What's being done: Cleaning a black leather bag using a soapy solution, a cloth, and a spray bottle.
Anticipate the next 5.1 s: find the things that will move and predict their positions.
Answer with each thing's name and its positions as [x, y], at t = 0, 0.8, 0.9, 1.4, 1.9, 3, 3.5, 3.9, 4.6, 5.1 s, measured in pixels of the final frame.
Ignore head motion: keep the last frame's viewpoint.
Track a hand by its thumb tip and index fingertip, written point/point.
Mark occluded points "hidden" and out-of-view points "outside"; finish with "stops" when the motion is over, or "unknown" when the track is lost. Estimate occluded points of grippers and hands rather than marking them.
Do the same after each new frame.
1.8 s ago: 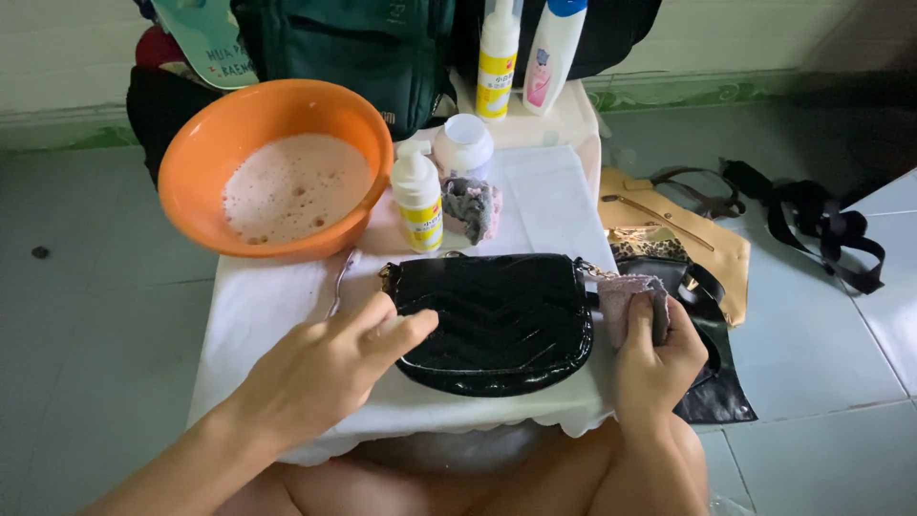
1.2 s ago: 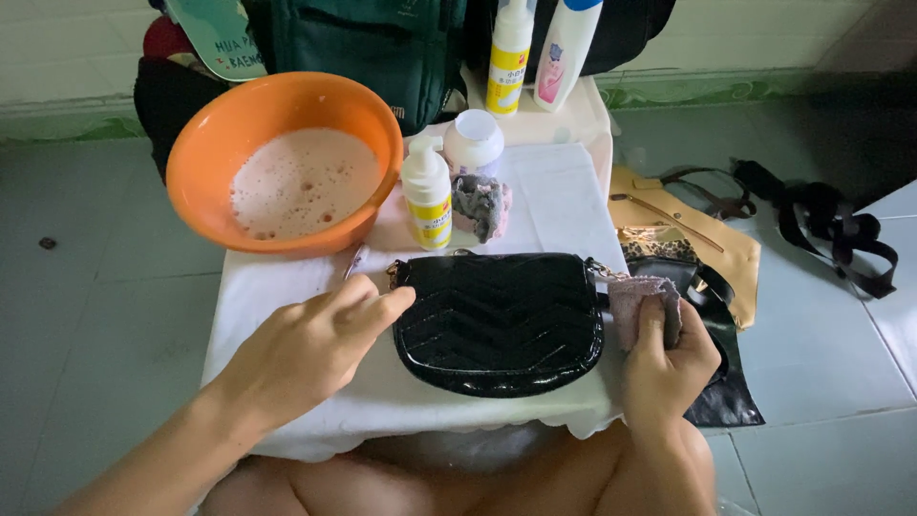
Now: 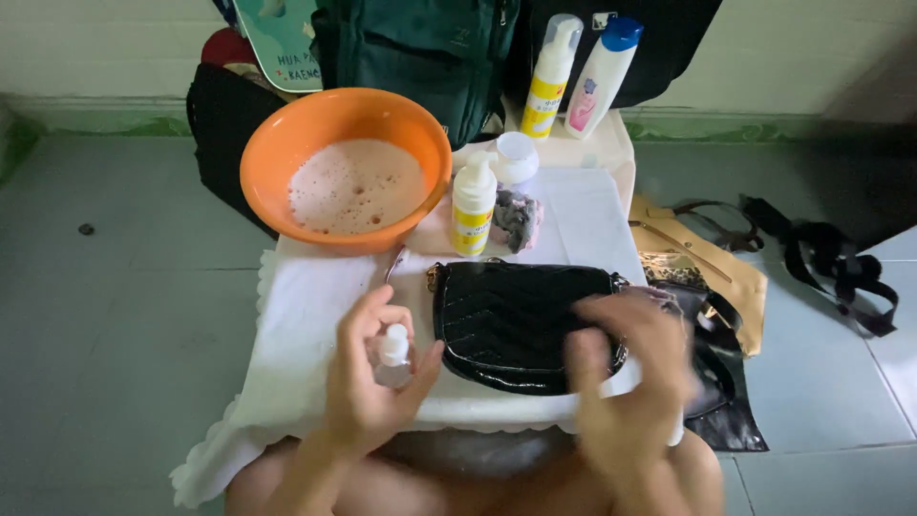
small clear spray bottle: [393, 358] [428, 425] [423, 442] [435, 457] [430, 422] [422, 318] hidden hidden [425, 314] [406, 321]
mauve cleaning cloth: [652, 301] [652, 301] [652, 301] [652, 301] [652, 301] [653, 311] [652, 309] [650, 308] [639, 301] [629, 297]
left hand: [434, 351]/[384, 292] [450, 452]/[424, 385] [454, 469]/[433, 406] [454, 487]/[447, 414] [469, 452]/[439, 362] [418, 330]/[442, 283] [443, 296]/[470, 256] [508, 278]/[533, 251] [470, 306]/[444, 261] [434, 317]/[411, 273]
right hand: [579, 344]/[591, 308] [408, 403]/[441, 444] [405, 417]/[423, 452] [425, 440]/[443, 462] [450, 396]/[486, 434] [651, 320]/[664, 303] [655, 322]/[660, 308] [657, 323]/[653, 309] [654, 320]/[649, 308] [649, 316]/[646, 315]

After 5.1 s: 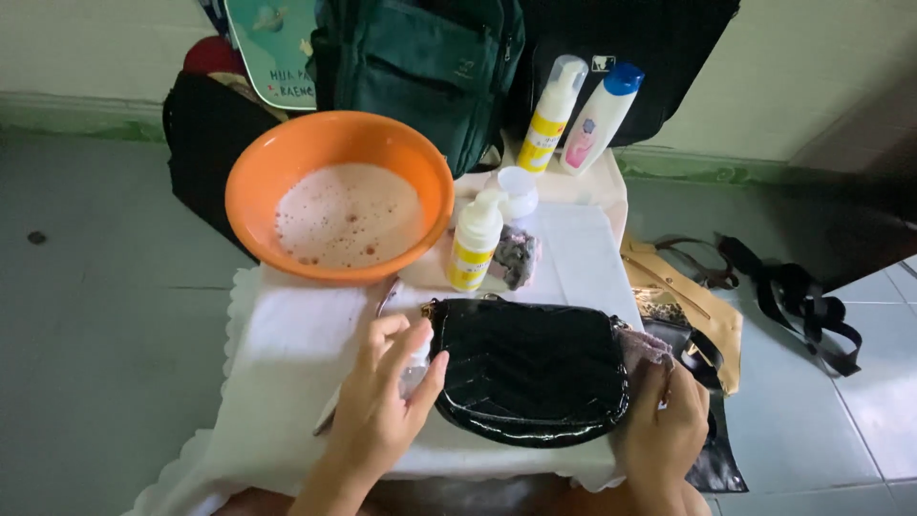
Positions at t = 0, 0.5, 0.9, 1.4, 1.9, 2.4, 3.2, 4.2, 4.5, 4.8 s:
small clear spray bottle: [413, 370] [416, 377] [411, 378] [414, 377] [414, 379] [415, 379] [416, 379] [416, 380] [421, 363] [427, 358]
mauve cleaning cloth: [643, 353] [652, 353] [652, 356] [653, 354] [652, 356] [652, 355] [653, 354] [654, 354] [652, 357] [660, 363]
left hand: [441, 365]/[422, 320] [442, 370]/[426, 331] [439, 365]/[418, 332] [440, 363]/[420, 331] [441, 363]/[421, 331] [441, 364]/[422, 330] [440, 364]/[424, 331] [438, 369]/[430, 330] [433, 367]/[441, 310] [424, 369]/[455, 309]

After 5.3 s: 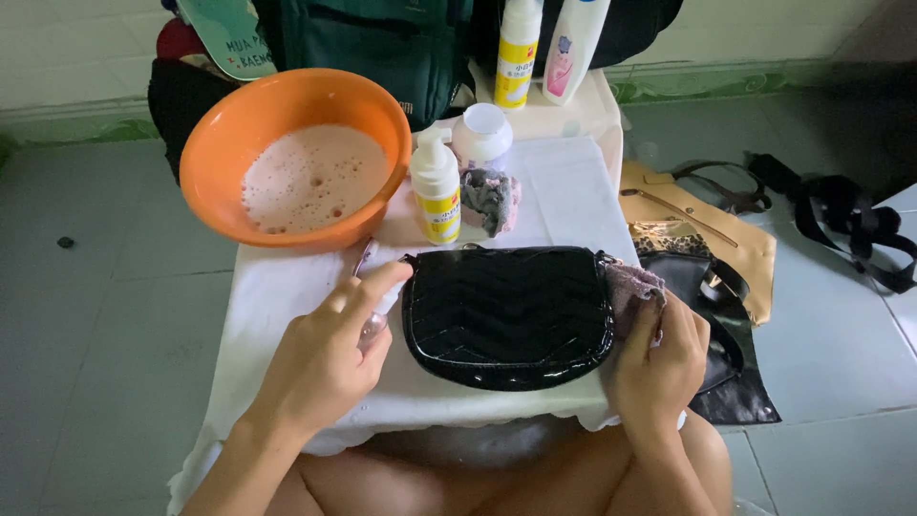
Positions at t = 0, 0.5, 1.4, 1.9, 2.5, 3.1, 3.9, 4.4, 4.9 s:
small clear spray bottle: [375, 321] [368, 337] hidden hidden [220, 336] [232, 338] stops
mauve cleaning cloth: [633, 290] [632, 291] [631, 290] [631, 290] [632, 294] [538, 318] [572, 282] [390, 329] [451, 311]
left hand: [378, 330]/[400, 270] [371, 345]/[392, 286] [439, 349]/[473, 310] [454, 359]/[480, 323] [253, 306]/[184, 285] [264, 403]/[195, 393] [434, 393]/[385, 310] [420, 387]/[390, 322] [434, 393]/[392, 318]
right hand: [647, 305]/[642, 287] [645, 304]/[641, 287] [646, 305]/[639, 287] [646, 304]/[641, 287] [641, 304]/[640, 291] [538, 353]/[534, 317] [585, 291]/[576, 271] [419, 356]/[400, 322] [477, 338]/[450, 307]

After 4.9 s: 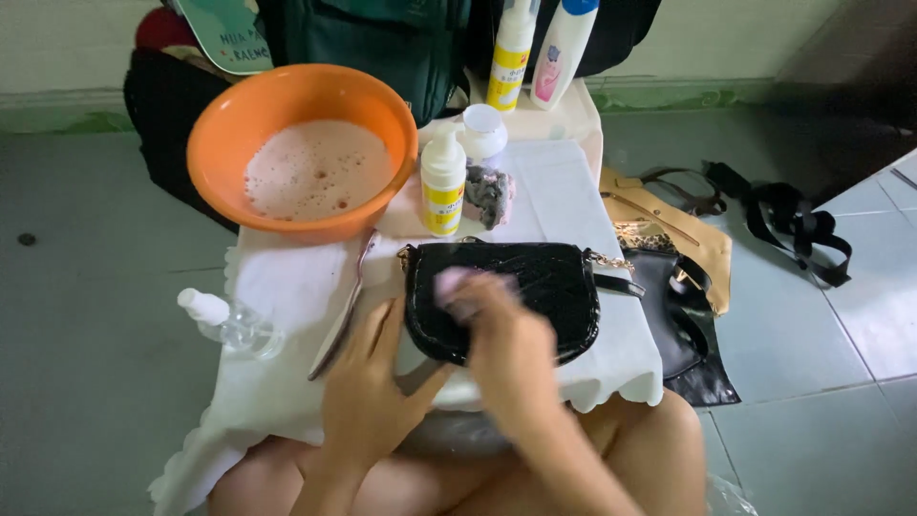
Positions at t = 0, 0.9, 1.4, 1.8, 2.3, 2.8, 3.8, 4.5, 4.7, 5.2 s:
mauve cleaning cloth: [464, 291] outside [674, 513] [653, 444] [640, 290] [452, 327] [489, 251] [507, 352] [588, 274] [490, 315]
left hand: [445, 370]/[406, 298] [474, 402]/[432, 338] [473, 397]/[434, 316] [455, 376]/[433, 339] [457, 359]/[430, 333] [442, 355]/[423, 327] [446, 357]/[417, 332] [442, 360]/[398, 297] [436, 360]/[410, 304] [426, 361]/[406, 304]
right hand: [488, 316]/[463, 287] outside/[657, 486] [698, 490]/[659, 492] [676, 436]/[654, 424] [637, 305]/[647, 281] [478, 350]/[449, 316] [508, 273]/[487, 239] [546, 365]/[497, 348] [594, 303]/[574, 267] [518, 335]/[499, 307]

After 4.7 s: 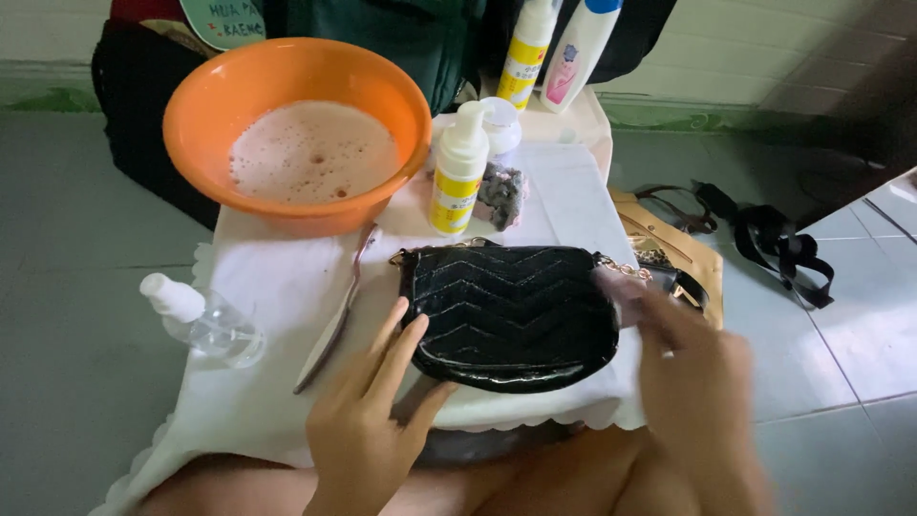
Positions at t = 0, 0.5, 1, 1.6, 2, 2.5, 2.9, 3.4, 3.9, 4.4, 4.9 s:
mauve cleaning cloth: [623, 292] [512, 335] [443, 347] [449, 341] [562, 266] [575, 264] [439, 281] [598, 293] [578, 314] [457, 345] [460, 333]
left hand: [447, 385]/[422, 320] [434, 387]/[417, 320] [435, 389]/[408, 328] [443, 383]/[409, 326] [449, 382]/[413, 326] [452, 382]/[388, 318] [450, 383]/[397, 326] [448, 381]/[395, 322] [447, 380]/[397, 319] [435, 390]/[396, 324] [442, 385]/[413, 320]
right hand: [630, 325]/[607, 283] [544, 360]/[522, 326] [464, 386]/[427, 332] [474, 375]/[429, 328] [565, 296]/[531, 260] [590, 290]/[563, 251] [459, 313]/[408, 283] [618, 331]/[580, 277] [601, 353]/[567, 289] [490, 368]/[453, 324] [485, 364]/[453, 311]

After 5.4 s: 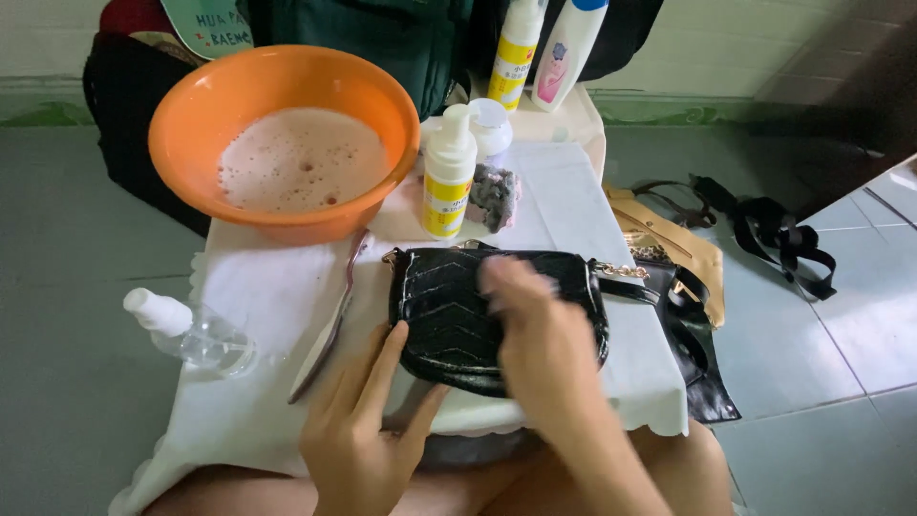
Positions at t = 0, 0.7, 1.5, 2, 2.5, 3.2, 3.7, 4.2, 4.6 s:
mauve cleaning cloth: [509, 282] [431, 299] [456, 366] [428, 374] [457, 329] [403, 323] [476, 261] [468, 377] [436, 365]
left hand: [437, 391]/[399, 329] [444, 394]/[388, 336] [432, 396]/[392, 327] [429, 399]/[385, 329] [434, 394]/[392, 328] [429, 397]/[382, 347] [439, 390]/[383, 331] [440, 392]/[383, 327] [436, 403]/[392, 328]
right hand: [526, 326]/[490, 277] [453, 334]/[406, 299] [495, 400]/[455, 347] [441, 417]/[413, 361] [490, 378]/[450, 314] [434, 362]/[376, 323] [491, 287]/[457, 250] [514, 380]/[452, 359] [463, 372]/[436, 355]

